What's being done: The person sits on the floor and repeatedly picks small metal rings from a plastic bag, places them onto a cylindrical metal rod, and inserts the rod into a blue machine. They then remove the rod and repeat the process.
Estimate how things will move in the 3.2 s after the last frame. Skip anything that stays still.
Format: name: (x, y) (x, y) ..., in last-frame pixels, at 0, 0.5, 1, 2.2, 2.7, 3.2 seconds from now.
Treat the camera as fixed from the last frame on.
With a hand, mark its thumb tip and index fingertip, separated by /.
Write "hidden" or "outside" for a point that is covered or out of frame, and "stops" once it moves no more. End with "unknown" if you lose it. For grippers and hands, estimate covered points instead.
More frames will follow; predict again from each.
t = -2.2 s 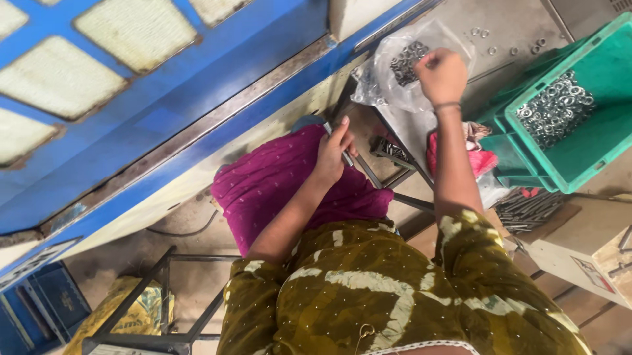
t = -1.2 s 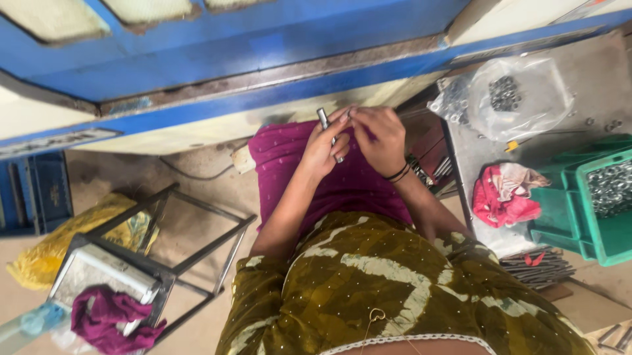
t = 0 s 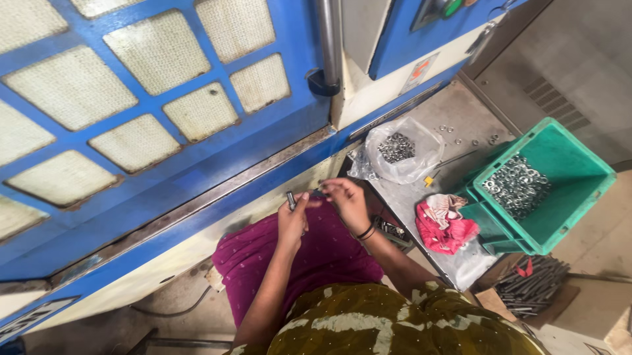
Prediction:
cylindrical metal rod: (292, 203) (292, 203) (293, 205) hidden (247, 105) (84, 201)
small metal ring: (324, 190) (323, 192) (320, 196) (364, 116) (302, 119) (189, 173)
blue sliding machine door: (148, 118) (148, 118) (148, 118) (150, 137) (93, 177) (31, 252)
left hand: (305, 196)/(311, 195) (303, 194)/(305, 205) (306, 199)/(300, 196) (345, 42)/(345, 58) (258, 88)/(274, 110) (69, 182)/(75, 173)
right hand: (332, 188)/(326, 184) (333, 184)/(325, 187) (328, 188)/(321, 189) (400, 110)/(374, 107) (336, 110)/(311, 110) (213, 152)/(192, 161)

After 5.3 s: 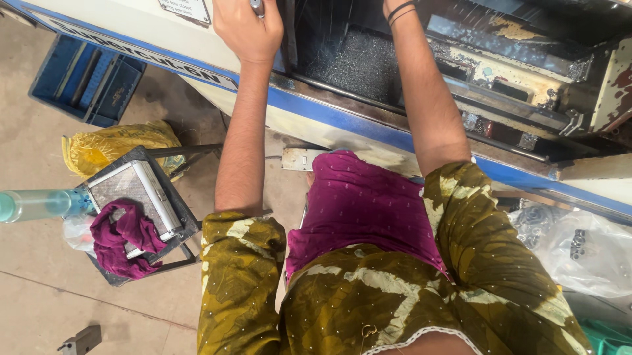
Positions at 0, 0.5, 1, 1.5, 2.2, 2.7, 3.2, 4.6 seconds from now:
cylindrical metal rod: (258, 8) (258, 8) (289, 15) (337, 5) (517, 98) (594, 130) (597, 155) (405, 236)
blue sliding machine door: (278, 39) (278, 39) (276, 40) outside outside outside (424, 64) (424, 64)
red and white rag: (546, 331) (546, 331) (546, 331) (546, 331) (546, 331) (546, 331) (546, 331) (495, 283)
left hand: outside outside outside outside (554, 88)/(570, 74) (631, 129)/outside (628, 155)/outside (426, 222)/(421, 237)

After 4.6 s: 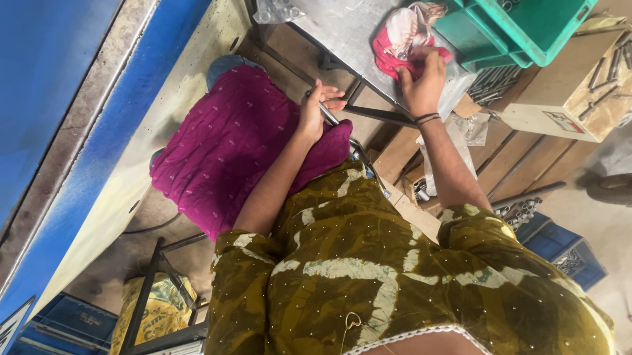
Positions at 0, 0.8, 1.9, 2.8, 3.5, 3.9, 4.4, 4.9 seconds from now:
right hand: (398, 69)/(413, 54) (401, 74)/(431, 34) (400, 59)/(397, 39) (399, 60)/(397, 54) (400, 60)/(406, 56) (396, 53)/(410, 50) (412, 67)/(413, 55) (420, 62)/(421, 50)

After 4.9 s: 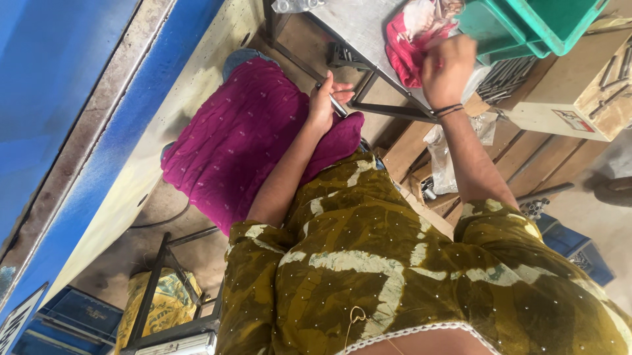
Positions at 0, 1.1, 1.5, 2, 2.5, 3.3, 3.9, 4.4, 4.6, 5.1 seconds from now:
cylindrical metal rod: (335, 103) (335, 102) (336, 103) (335, 102) (337, 99) (247, 129) stops
small metal ring: hidden hidden hidden (456, 43) (372, 64) (244, 96) (245, 119) (249, 121) (250, 121) hidden
red and white rag: (418, 37) (420, 36) (421, 40) (422, 38) (437, 48) stops
left hand: (328, 73)/(337, 87) (328, 72)/(336, 87) (328, 73)/(337, 87) (329, 72)/(337, 87) (334, 70)/(341, 80) (235, 125)/(246, 116) (235, 125)/(255, 122) (236, 125)/(256, 122) (238, 124)/(258, 123) (243, 117)/(258, 126)
right hand: (430, 56)/(432, 44) (421, 49)/(433, 32) (441, 40)/(441, 33) (446, 34)/(447, 27) (459, 36)/(458, 30) (248, 90)/(249, 87) (250, 123)/(243, 115) (254, 125)/(242, 114) (254, 124)/(243, 115) (250, 125)/(236, 120)

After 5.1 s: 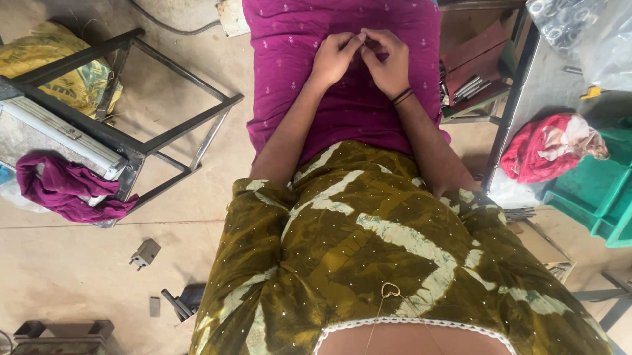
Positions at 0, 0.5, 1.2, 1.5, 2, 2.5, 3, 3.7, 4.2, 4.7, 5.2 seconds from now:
cylindrical metal rod: (357, 44) (348, 57) (346, 56) (349, 57) (339, 53) (358, 52) (355, 60) (367, 59) (363, 63) stops
left hand: (362, 34)/(357, 55) (350, 41)/(349, 64) (348, 38)/(349, 65) (352, 42)/(348, 66) (335, 28)/(344, 53) (351, 37)/(362, 45) (348, 42)/(359, 52) (347, 51)/(355, 44) (350, 68)/(354, 52) stops
right hand: (363, 47)/(363, 29) (351, 55)/(356, 43) (352, 56)/(352, 43) (353, 56)/(354, 43) (345, 62)/(349, 31) (370, 36)/(343, 35) (364, 43)/(340, 41) (363, 67)/(367, 54) stops

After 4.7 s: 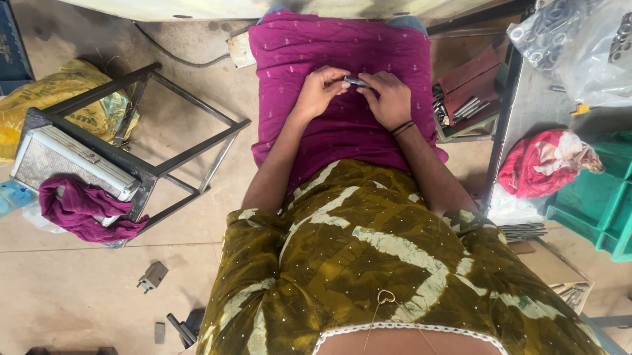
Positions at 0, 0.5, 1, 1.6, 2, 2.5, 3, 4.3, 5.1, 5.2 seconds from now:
left hand: (347, 84)/(349, 73) (347, 84)/(349, 72) (346, 77)/(347, 77) (347, 87)/(348, 81) (349, 85)/(348, 89) (349, 87)/(348, 91) (345, 75)/(351, 85) stops
right hand: (361, 89)/(362, 75) (361, 89)/(364, 75) (358, 89)/(365, 79) (359, 93)/(364, 82) (356, 94)/(361, 84) (354, 95)/(358, 87) (359, 90)/(363, 83) (348, 91)/(369, 94) (350, 92)/(364, 91) (350, 92)/(365, 91)

